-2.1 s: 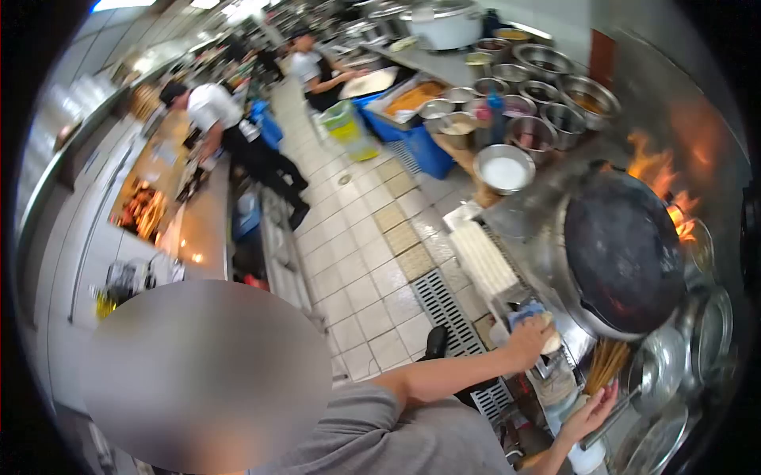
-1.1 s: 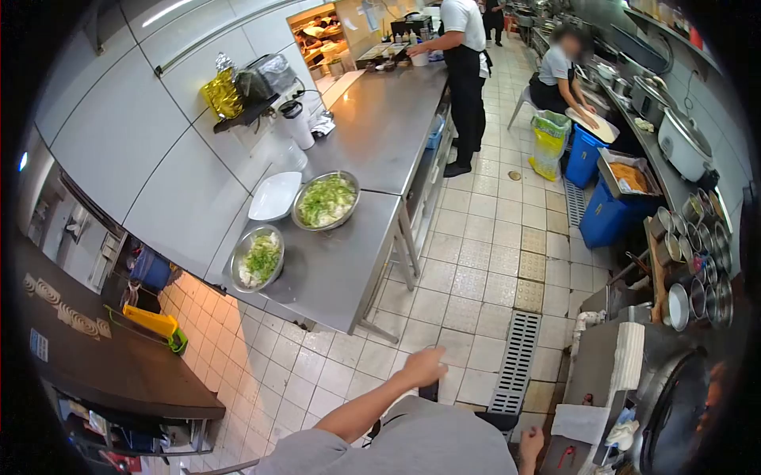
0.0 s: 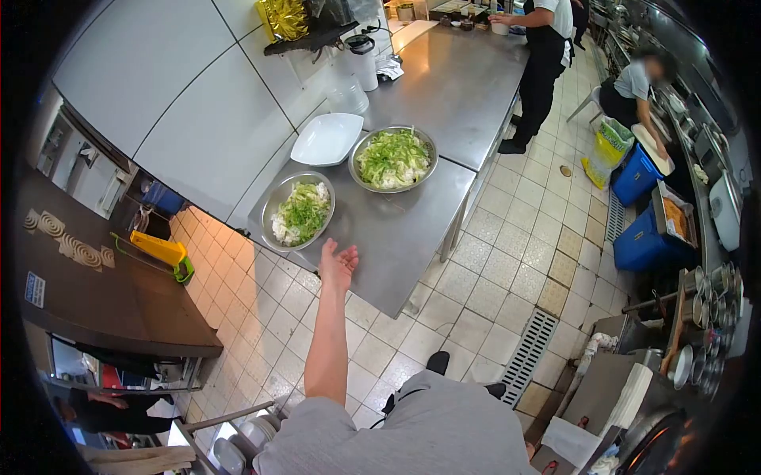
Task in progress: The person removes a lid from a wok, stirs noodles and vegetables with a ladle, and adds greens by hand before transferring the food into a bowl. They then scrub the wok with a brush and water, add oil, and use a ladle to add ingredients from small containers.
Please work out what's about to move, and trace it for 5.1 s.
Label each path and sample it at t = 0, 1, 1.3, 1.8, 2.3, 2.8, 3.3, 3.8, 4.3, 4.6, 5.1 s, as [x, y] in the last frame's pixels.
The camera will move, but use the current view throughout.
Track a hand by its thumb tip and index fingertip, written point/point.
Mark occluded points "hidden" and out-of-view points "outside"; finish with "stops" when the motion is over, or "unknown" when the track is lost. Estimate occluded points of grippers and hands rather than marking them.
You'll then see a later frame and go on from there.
small steel bowl of rice and greens: [297, 211] [297, 211] [297, 211] [297, 211] [328, 236] [495, 278] [586, 211] [646, 204] [674, 219] [681, 231] [691, 245]
small metal spoon: hidden hidden hidden hidden hidden hidden [686, 300] [684, 306] [688, 327] [683, 330] [681, 331]
left hand: [328, 239]/[336, 242] [329, 242]/[336, 248] [329, 243]/[336, 247] [324, 239]/[331, 246] [331, 264]/[334, 260] [461, 302]/[462, 307] [564, 230]/[564, 230] [628, 205]/[628, 206] [658, 210]/[658, 212] [667, 220]/[666, 223] [678, 231]/[677, 234]
right hand: [517, 441]/[520, 442] [522, 432]/[525, 431] [521, 430]/[523, 430] [520, 430]/[523, 429] [508, 430]/[510, 428] [509, 403]/[508, 406] [599, 357]/[596, 359] [691, 293]/[691, 294] [694, 322]/[694, 325] [691, 328]/[690, 330] [689, 340]/[687, 338]

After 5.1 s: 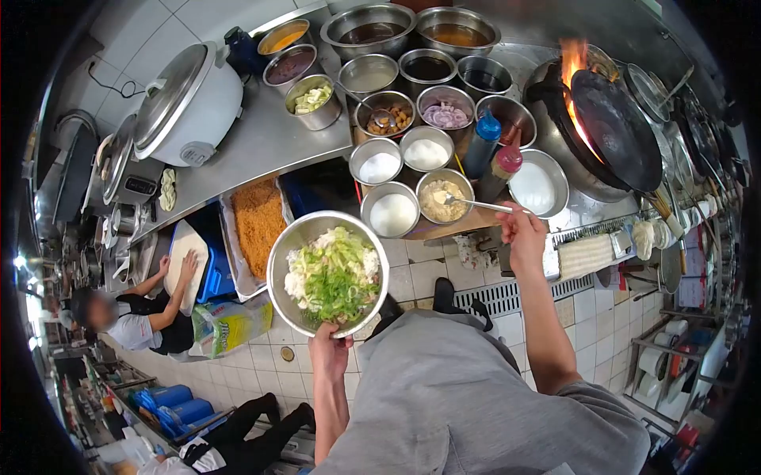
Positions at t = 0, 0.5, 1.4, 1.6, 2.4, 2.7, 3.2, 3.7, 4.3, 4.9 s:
small steel bowl of rice and greens: [327, 273] [343, 258] [333, 259] [330, 267] [321, 262] [315, 247] [312, 237] [311, 220] [313, 206] [308, 209]
small metal spoon: [473, 203] [466, 196] [423, 212] [411, 212] [414, 206] [404, 179] [397, 171] [392, 170] [413, 151] [397, 164]
left hand: [332, 325]/[334, 317] [337, 310]/[340, 306] [327, 311]/[330, 304] [325, 318]/[328, 312] [319, 309]/[319, 306] [314, 294]/[315, 290] [309, 285]/[310, 281] [308, 267]/[309, 265] [307, 255]/[308, 254] [303, 256]/[304, 256]
right hand: [515, 207]/[505, 205] [480, 210]/[479, 202] [454, 226]/[449, 221] [427, 217]/[425, 213] [434, 206]/[429, 205] [426, 186]/[421, 182] [417, 165]/[412, 163] [406, 166]/[403, 165] [435, 158]/[429, 155] [435, 160]/[427, 159]

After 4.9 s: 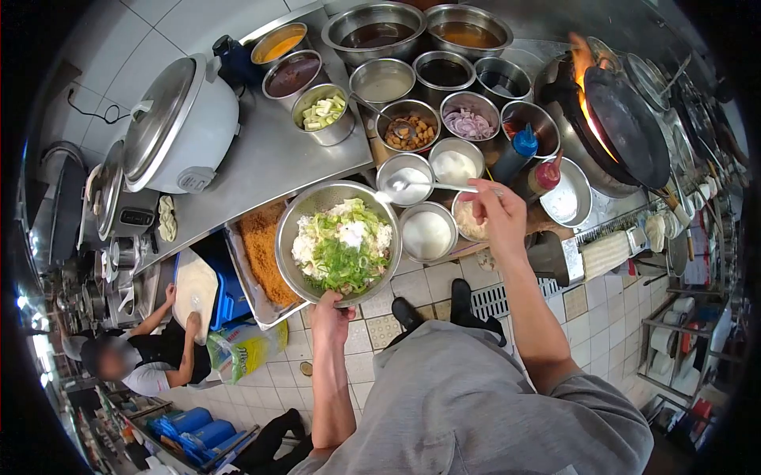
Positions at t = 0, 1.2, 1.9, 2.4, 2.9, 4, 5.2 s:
small steel bowl of rice and greens: [338, 243] [365, 227] [373, 238] [406, 290] [468, 388] outside hidden
small metal spoon: [430, 185] [472, 174] [492, 219] [495, 219] [495, 219] hidden hidden
left hand: [337, 292]/[338, 292] [356, 282]/[353, 277] [367, 298]/[365, 291] [392, 351]/[392, 341] [430, 411]/[427, 413] outside [568, 340]/[549, 327]
right hand: [478, 186]/[467, 183] [512, 187]/[503, 181] [517, 235]/[516, 228] [557, 311]/[556, 309] outside outside [699, 254]/[704, 244]

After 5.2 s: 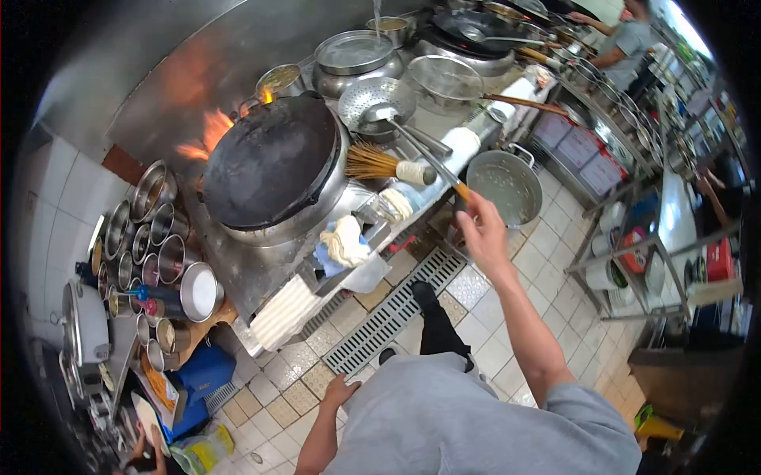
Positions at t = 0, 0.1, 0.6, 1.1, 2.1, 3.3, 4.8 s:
bamboo wok brush: [388, 166] [393, 157] [426, 85] [510, 86] [262, 145] [394, 134] [394, 154]
left hand: [362, 385]/[347, 376] [360, 376]/[344, 370] [372, 349]/[361, 346] [370, 349]/[362, 347] [411, 335]/[402, 338] [454, 246]/[437, 224] unknown
right hand: [459, 218]/[467, 194] [431, 187]/[436, 166] [463, 124]/[458, 119] [518, 138]/[524, 131] [292, 152]/[286, 136] [424, 147]/[428, 140] unknown

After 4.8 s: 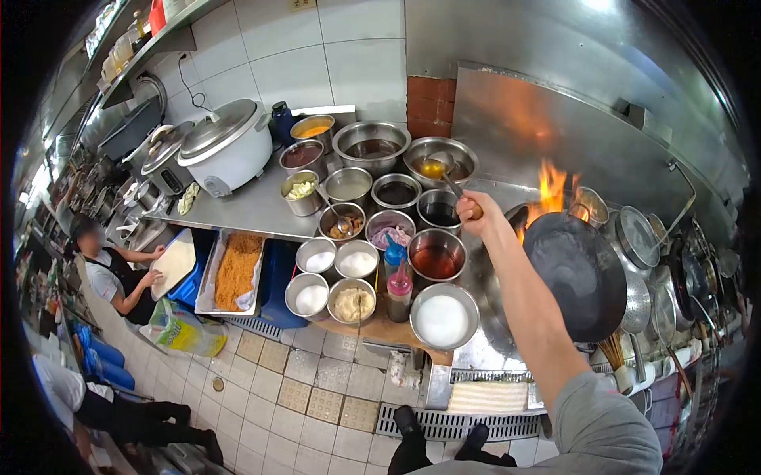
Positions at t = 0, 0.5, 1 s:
metal ladle with wooden handle: hidden [553, 243] [607, 333]

